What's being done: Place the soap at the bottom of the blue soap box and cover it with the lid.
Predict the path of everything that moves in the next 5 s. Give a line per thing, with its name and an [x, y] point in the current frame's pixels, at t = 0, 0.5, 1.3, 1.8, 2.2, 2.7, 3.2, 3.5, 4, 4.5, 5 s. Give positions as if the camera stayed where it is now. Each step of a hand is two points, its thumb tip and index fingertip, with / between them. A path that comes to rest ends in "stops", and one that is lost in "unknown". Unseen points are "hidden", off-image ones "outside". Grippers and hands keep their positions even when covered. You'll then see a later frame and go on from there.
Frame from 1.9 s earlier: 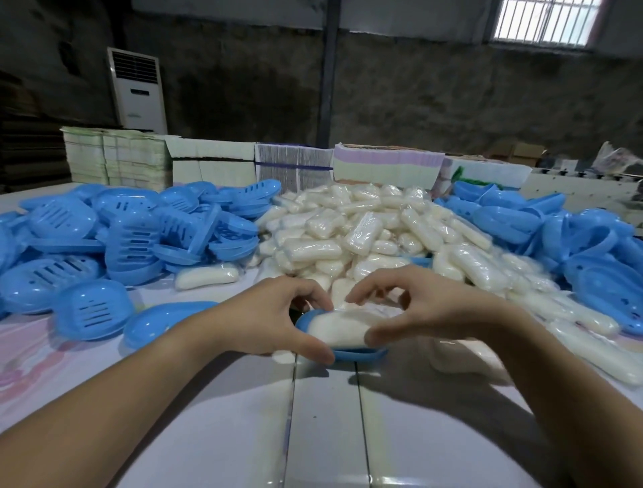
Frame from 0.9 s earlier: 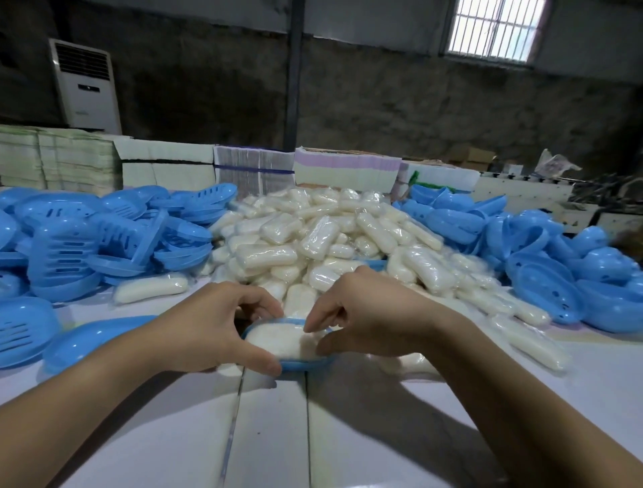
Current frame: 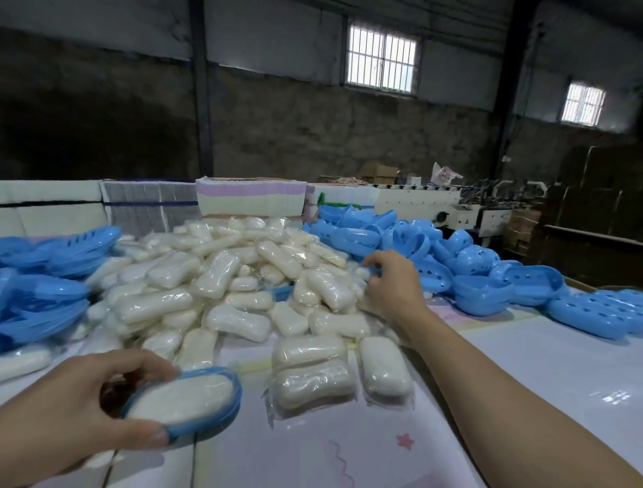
blue slotted soap box base: [185, 409] [186, 418] [185, 421] [187, 402] [192, 367] [263, 307] [440, 315] [505, 318] [578, 321] [578, 321] hidden
blue lid with heart holes: [427, 274] [166, 360] [157, 399] [158, 391] [164, 396] [244, 307] [457, 308] [518, 308] [579, 308] [579, 308] hidden
left hand: [146, 453]/[167, 366] [165, 455]/[181, 322] [166, 448]/[188, 358] [168, 427]/[183, 366] [168, 399]/[178, 361] [170, 390]/[182, 331] unknown
right hand: [379, 277]/[364, 263] [232, 345]/[207, 306] [189, 426]/[180, 361] [202, 414]/[178, 364] [201, 385]/[188, 349] [272, 306]/[250, 280] unknown

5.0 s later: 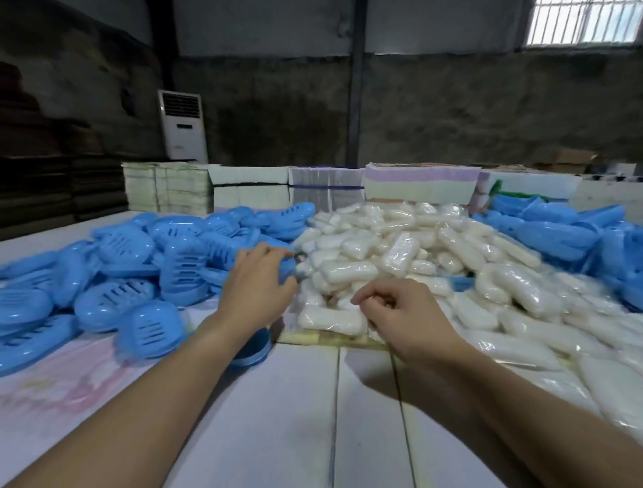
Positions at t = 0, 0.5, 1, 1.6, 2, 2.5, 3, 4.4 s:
blue slotted soap box base: [279, 266] [278, 265] [399, 352] [389, 364] [391, 368] [391, 376] [390, 376] [391, 369]
wrapped white soap bar: [416, 300] [416, 300] [416, 300] [419, 308] [393, 351] [389, 358] stops
left hand: [292, 275]/[293, 256] [288, 257]/[280, 260] [373, 382]/[387, 367] [357, 376]/[373, 326] [369, 377]/[367, 341] [368, 378]/[366, 343] [368, 376]/[365, 345] [358, 387]/[364, 325]
right hand: [367, 306]/[346, 299] [371, 305]/[350, 299] [444, 262]/[439, 263] [415, 325]/[441, 320] [397, 370]/[398, 343] [425, 362]/[423, 346] [421, 375]/[419, 358] [531, 249]/[535, 216]

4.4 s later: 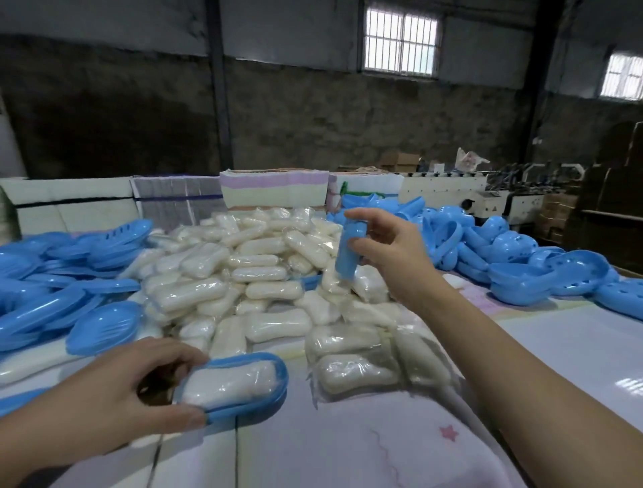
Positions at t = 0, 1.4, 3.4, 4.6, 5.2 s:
blue slotted soap box base: [233, 393] [233, 409] hidden [642, 315] hidden
blue lid with heart holes: [351, 249] [230, 377] hidden outside hidden
blue slotted soap box base: [104, 327] [104, 327] [104, 327] [104, 327] [121, 325]
left hand: [186, 432]/[204, 352] [205, 437]/[221, 353] unknown
right hand: [348, 244]/[344, 215] [240, 403]/[209, 360] unknown

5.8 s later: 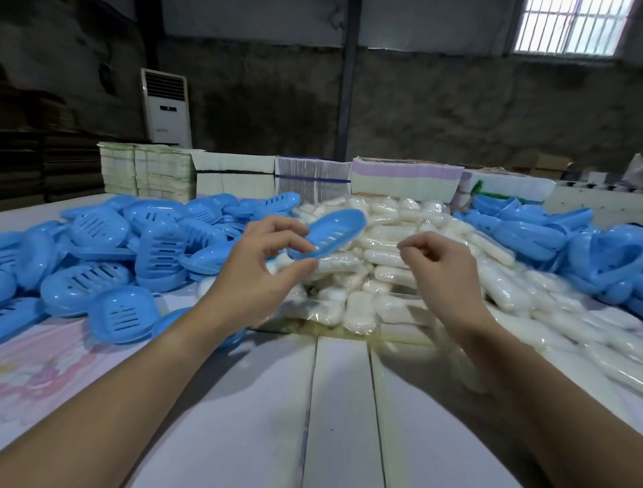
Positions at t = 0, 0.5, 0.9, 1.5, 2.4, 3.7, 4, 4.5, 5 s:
blue slotted soap box base: [327, 233] [369, 362] [373, 358] [377, 362] [378, 366] [359, 363] [380, 369] stops
wrapped white soap bar: [404, 310] [399, 308] [401, 284] [381, 343] [385, 347] [390, 347] [414, 350] [413, 357] hidden
blue lid with heart holes: hidden hidden hidden hidden hidden [457, 235] [375, 312] [386, 332] [382, 337]
left hand: [319, 262]/[316, 258] [342, 390]/[350, 371] [352, 374]/[357, 322] [365, 372]/[353, 317] [357, 356]/[353, 333] [356, 370]/[354, 330] [369, 376]/[373, 326] [354, 357]/[357, 334] [354, 371]/[369, 312]
right hand: [406, 251]/[394, 249] [405, 325]/[403, 302] [401, 304]/[407, 289] [384, 338]/[372, 317] [404, 342]/[393, 322] [478, 226]/[481, 209] [396, 273]/[390, 263] [396, 325]/[372, 292] [384, 347]/[375, 301]

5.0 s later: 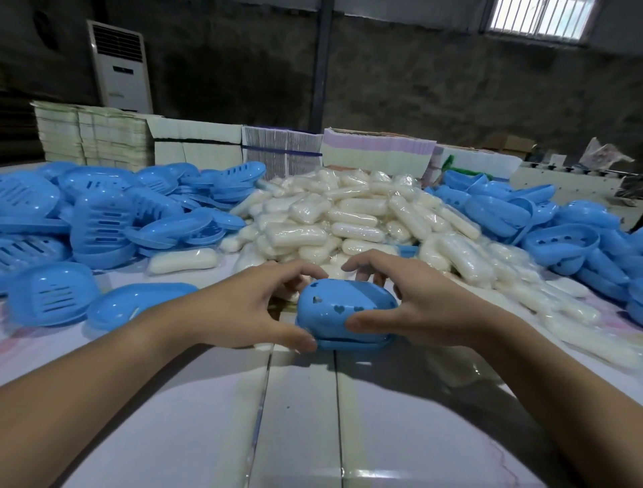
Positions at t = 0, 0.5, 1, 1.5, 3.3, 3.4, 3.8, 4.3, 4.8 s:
blue slotted soap box base: [347, 340] [340, 342] [337, 336] [340, 304] hidden hidden hidden outside hidden
blue lid with heart holes: [346, 310] [339, 314] [337, 313] [340, 316] hidden hidden hidden outside hidden
left hand: [315, 345]/[334, 285] [322, 343]/[333, 289] [315, 351]/[329, 287] [320, 331]/[323, 297] unknown
right hand: [347, 319]/[340, 272] [333, 339]/[328, 290] [344, 353]/[316, 286] [341, 329]/[315, 291] unknown

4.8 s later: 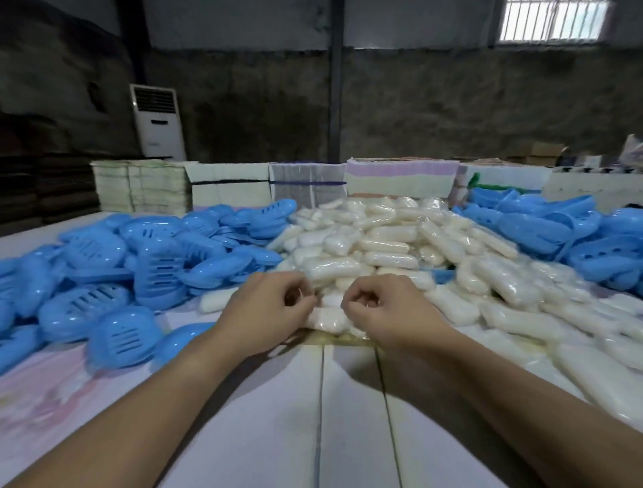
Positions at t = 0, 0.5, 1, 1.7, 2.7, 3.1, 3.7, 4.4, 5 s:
blue slotted soap box base: [219, 268] [236, 257] [345, 337] [323, 355] [352, 345] [364, 348] [362, 356] [374, 371] [389, 356]
wrapped white soap bar: [407, 278] [407, 278] [407, 278] [407, 278] [384, 289] [364, 322] [363, 337] [366, 351] [371, 349]
left hand: [313, 297]/[311, 303] [261, 261]/[261, 260] [364, 368]/[374, 343] [303, 366]/[361, 313] [345, 380]/[343, 305] [358, 373]/[343, 323] [355, 375]/[346, 325] [362, 384]/[358, 334] [361, 393]/[369, 319]
right hand: [351, 306]/[344, 314] [353, 301]/[345, 305] [420, 274]/[419, 272] [418, 288]/[428, 273] [400, 269]/[411, 297] [370, 292]/[402, 317] [395, 324]/[388, 314] [395, 352]/[382, 331] [552, 243]/[560, 216]

